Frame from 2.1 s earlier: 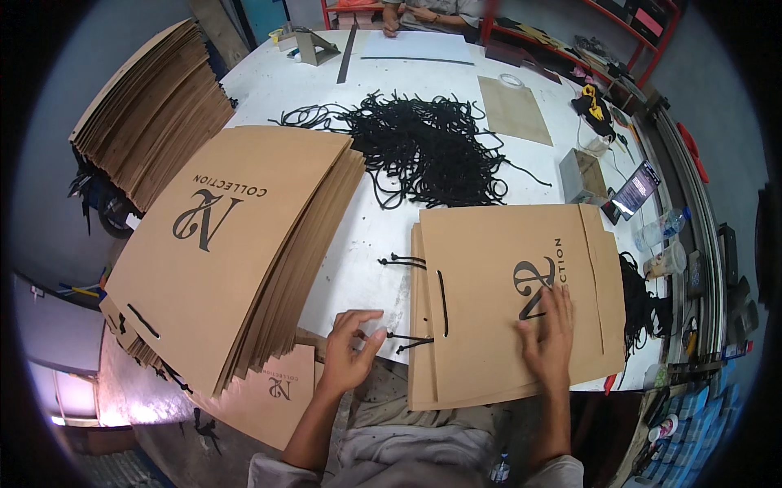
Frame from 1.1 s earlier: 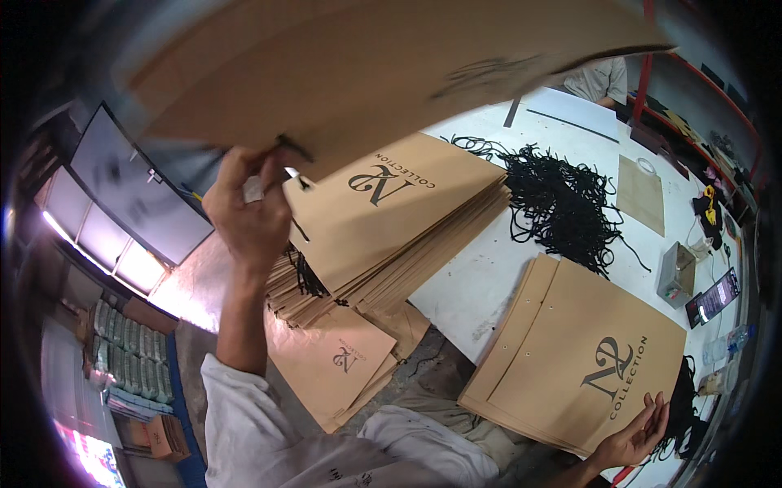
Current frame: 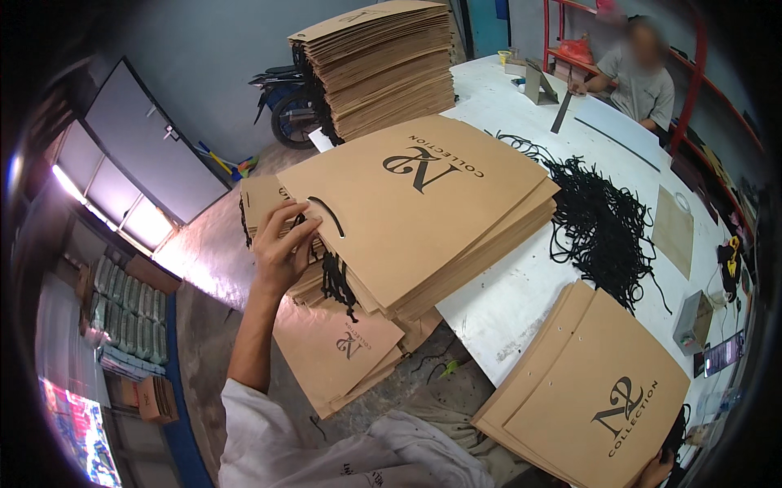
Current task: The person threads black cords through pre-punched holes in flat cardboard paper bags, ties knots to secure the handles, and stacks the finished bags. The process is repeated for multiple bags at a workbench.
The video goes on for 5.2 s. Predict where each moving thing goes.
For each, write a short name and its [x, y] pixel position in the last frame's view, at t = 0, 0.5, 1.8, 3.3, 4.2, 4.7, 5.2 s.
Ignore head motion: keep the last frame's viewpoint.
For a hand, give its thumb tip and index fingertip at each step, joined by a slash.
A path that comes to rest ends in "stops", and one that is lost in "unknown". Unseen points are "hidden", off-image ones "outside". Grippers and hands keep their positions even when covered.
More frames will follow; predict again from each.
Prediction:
brown paper bag with logo: [409, 201] [423, 186] stops
brown paper bag with logo: [599, 394] [599, 394] [598, 408] [603, 412] [611, 411] [608, 412] [615, 395]
black handle cord: hidden hidden [606, 429] [595, 373] [604, 371] [590, 365] [611, 329]
left hand: [306, 225]/[315, 217] [373, 350]/[376, 347] [561, 350]/[571, 346] [544, 341]/[546, 334] [547, 338]/[547, 338] [553, 402]/[559, 378] [567, 356]/[566, 355]
right hand: [664, 451]/[669, 453] [665, 435]/[671, 429] [584, 363]/[588, 360] [546, 353]/[548, 347] [555, 350]/[564, 343] [579, 424]/[581, 425] [580, 382]/[581, 380]

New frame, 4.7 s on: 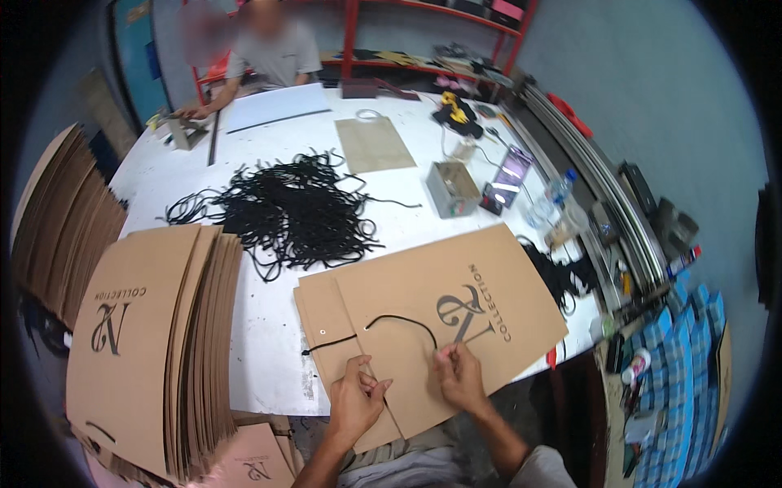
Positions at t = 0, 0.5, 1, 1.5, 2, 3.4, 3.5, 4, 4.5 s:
brown paper bag with logo: [446, 323] [428, 311] [423, 313] [440, 311] [446, 307] [435, 319] [436, 317] [437, 316] [431, 343]
black handle cord: [385, 317] [363, 284] [364, 286] [364, 297] [365, 339] [354, 344] [354, 342] [355, 342] [365, 393]
left hand: [387, 377]/[368, 358] [354, 338]/[354, 336] [357, 356]/[360, 340] [330, 370]/[329, 367] [359, 373]/[367, 365] [357, 385]/[359, 378] [361, 381]/[363, 374] [343, 406]/[343, 405] [403, 456]/[419, 440]
right hand: [433, 358]/[437, 356] [386, 345]/[386, 342] [372, 348]/[374, 345] [362, 359]/[363, 341] [371, 424]/[364, 419] [367, 374]/[361, 376] [366, 373]/[360, 376] [359, 391]/[353, 384] [554, 275]/[559, 275]

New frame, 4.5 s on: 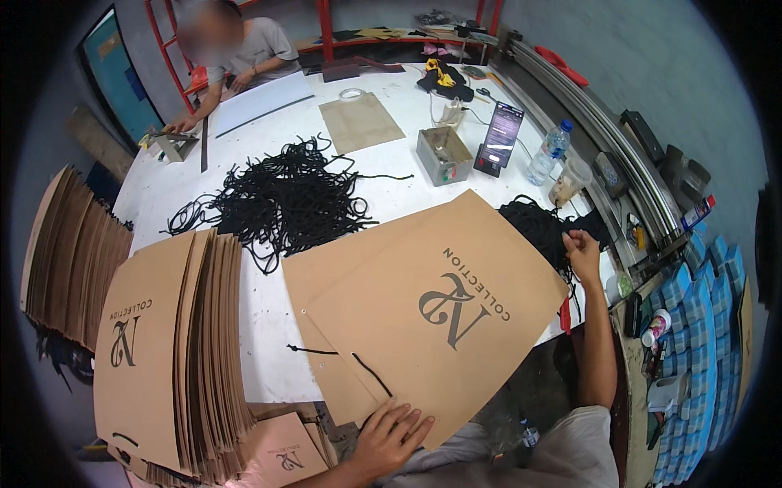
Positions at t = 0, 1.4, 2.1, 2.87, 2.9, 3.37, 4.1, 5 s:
brown paper bag with logo: [434, 317] [400, 305] [393, 308] [390, 313] [391, 309] [394, 308] [386, 309] [377, 314]
black handle cord: [370, 373] [360, 403] [359, 411] [361, 416] [361, 412] [367, 414] [363, 411] [294, 329]
black handle cord: hidden [448, 309] [428, 319] [405, 332] [399, 330] [317, 356] [312, 354] [328, 329]
left hand: [413, 436]/[428, 418] [334, 332]/[318, 324] [326, 335]/[322, 314] [306, 333]/[325, 327] [309, 327]/[330, 323] [304, 348]/[302, 340] [295, 359]/[299, 355] [275, 389]/[259, 378]
right hand: [563, 234]/[568, 234] [391, 365]/[386, 353] [341, 323]/[341, 318] [334, 353]/[326, 348] [334, 355]/[324, 352] [318, 340]/[315, 339] [326, 350]/[319, 345] [305, 399]/[303, 391]

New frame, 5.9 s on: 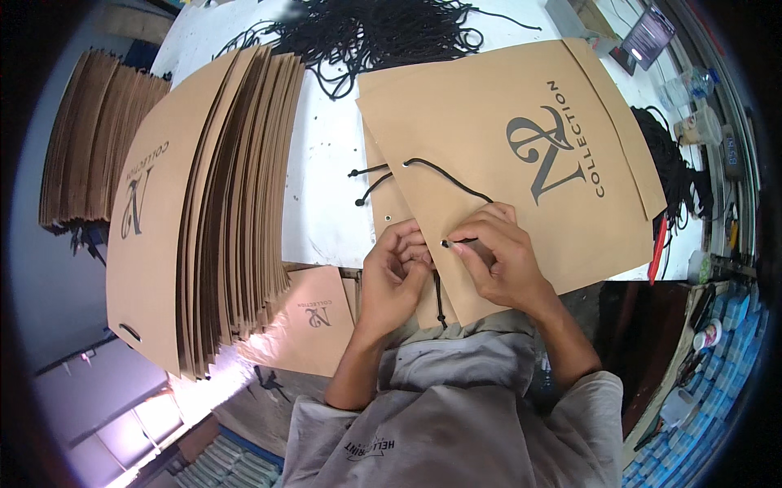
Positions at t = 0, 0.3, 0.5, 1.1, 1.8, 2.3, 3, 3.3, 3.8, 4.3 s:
brown paper bag with logo: [513, 177] [517, 171] [519, 166] [532, 159] [542, 153] [545, 152] [540, 147] [544, 148] [516, 164] [505, 172]
black handle cord: [437, 293] [440, 292] [437, 294] [434, 287] [440, 281] [439, 303] [436, 277] [439, 281] [347, 166] [369, 167]
black handle cord: [450, 178] [447, 175] [441, 178] [439, 167] [436, 192] [432, 189] [421, 183] [422, 184] [399, 200] [423, 205]
left hand: [426, 256]/[424, 221] [434, 256]/[425, 219] [430, 254]/[421, 219] [424, 237]/[423, 208] [331, 221]/[327, 218] [426, 240]/[432, 228] [417, 229]/[421, 218] [424, 225]/[429, 223] [404, 264]/[411, 261] [433, 328]/[440, 280]
right hand: [459, 246]/[455, 238] [453, 243]/[453, 238] [448, 243]/[450, 238] [442, 236]/[445, 232] [462, 223]/[471, 205] [428, 267]/[423, 252] [434, 225]/[428, 221] [442, 221]/[436, 221] [417, 263]/[409, 256] [540, 206]/[554, 162]

